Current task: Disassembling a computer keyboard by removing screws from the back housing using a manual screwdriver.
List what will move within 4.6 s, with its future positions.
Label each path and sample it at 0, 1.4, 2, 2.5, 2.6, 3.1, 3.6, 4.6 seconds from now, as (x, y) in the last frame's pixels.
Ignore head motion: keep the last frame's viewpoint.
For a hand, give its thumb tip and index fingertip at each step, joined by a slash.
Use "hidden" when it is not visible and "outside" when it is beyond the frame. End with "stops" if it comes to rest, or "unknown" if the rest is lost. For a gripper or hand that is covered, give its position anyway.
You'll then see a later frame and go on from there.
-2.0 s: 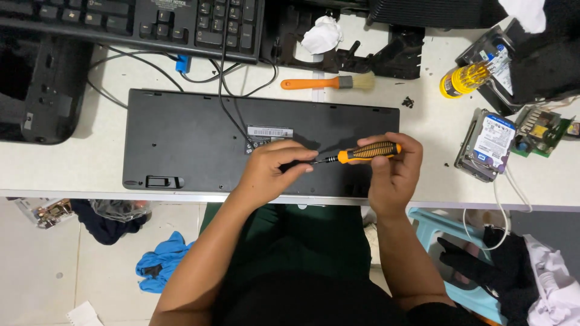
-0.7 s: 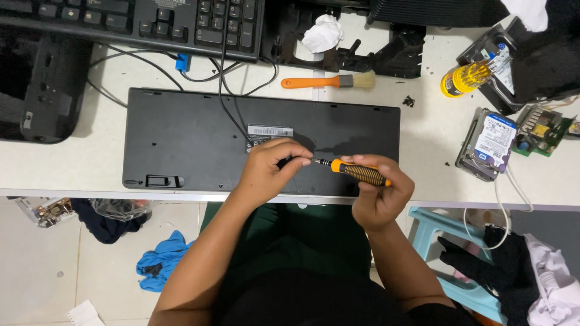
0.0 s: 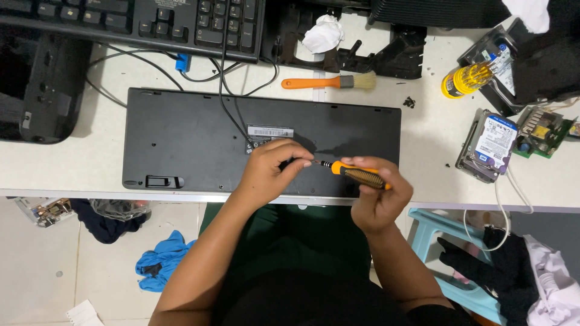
orange and black screwdriver: (355, 173) (450, 163) (440, 178) (431, 179) stops
left hand: (310, 160)/(312, 159) (310, 161)/(316, 143) (311, 183)/(316, 175) (369, 198)/(379, 185) (371, 198)/(379, 185) (372, 197)/(383, 190) (373, 199)/(385, 194) (372, 199)/(385, 194)
right hand: (369, 188)/(383, 169) (464, 172)/(484, 152) (457, 187)/(469, 160) (453, 186)/(455, 162) (458, 184)/(458, 159) stops

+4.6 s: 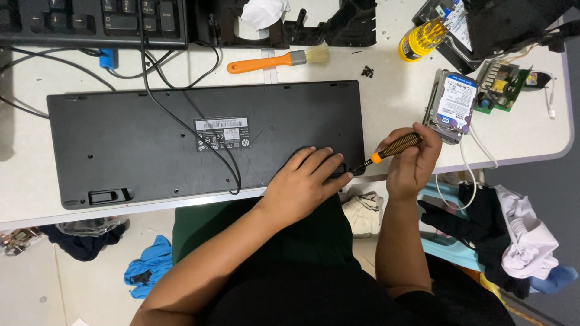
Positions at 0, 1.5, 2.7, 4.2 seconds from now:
orange and black screwdriver: (391, 149) (386, 157) (374, 174) (372, 170)
right hand: (420, 149)/(416, 125) (403, 163)/(404, 141) (368, 185)/(375, 165) (387, 180)/(380, 171)

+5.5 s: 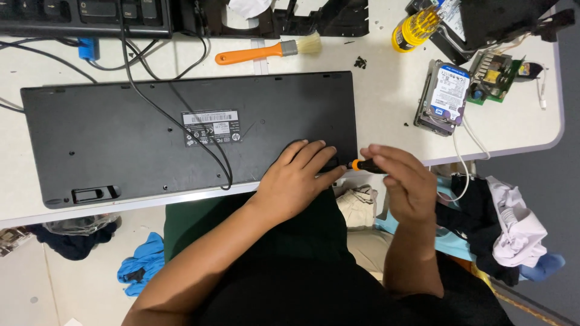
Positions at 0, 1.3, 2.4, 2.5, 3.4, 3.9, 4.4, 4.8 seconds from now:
orange and black screwdriver: (368, 166) (370, 170) (468, 72) (432, 24) (412, 33) (404, 34) (407, 39) (337, 18)
left hand: (330, 180)/(342, 168) (329, 181)/(341, 169) (328, 179)/(345, 168) (330, 180)/(347, 168) (332, 182)/(345, 169) (316, 182)/(324, 160) (240, 140)/(235, 104) (169, 104)/(164, 71)
right hand: (384, 177)/(372, 158) (365, 178)/(377, 163) (468, 80)/(536, 47) (445, 19)/outside (409, 31)/(431, 0) (410, 29)/outside (418, 30)/outside (346, 13)/outside

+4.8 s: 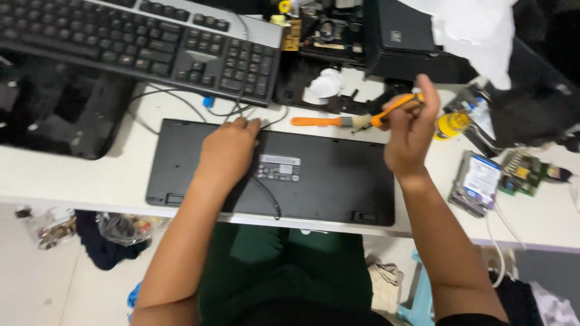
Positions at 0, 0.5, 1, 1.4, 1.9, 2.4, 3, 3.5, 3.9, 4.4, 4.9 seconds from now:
orange and black screwdriver: (391, 110) (290, 96) (275, 115) (276, 114) (274, 115) (275, 114) (269, 117) (266, 122) (269, 125) (268, 117) (267, 116)
left hand: (252, 146)/(256, 124) (228, 129)/(233, 122) (234, 132)/(240, 124) (234, 133)/(240, 125) (233, 132)/(240, 126) (233, 134)/(242, 130) (236, 134)/(241, 129) (238, 134)/(242, 124) (240, 135)/(244, 126) (240, 136)/(244, 128) (235, 140)/(244, 136)
right hand: (399, 107)/(424, 78) (300, 94)/(309, 69) (278, 111)/(289, 100) (278, 109)/(285, 100) (276, 111)/(284, 105) (279, 111)/(286, 102) (268, 117)/(277, 99) (267, 126)/(269, 113) (271, 127)/(271, 114) (269, 121)/(272, 98) (269, 122)/(271, 94)

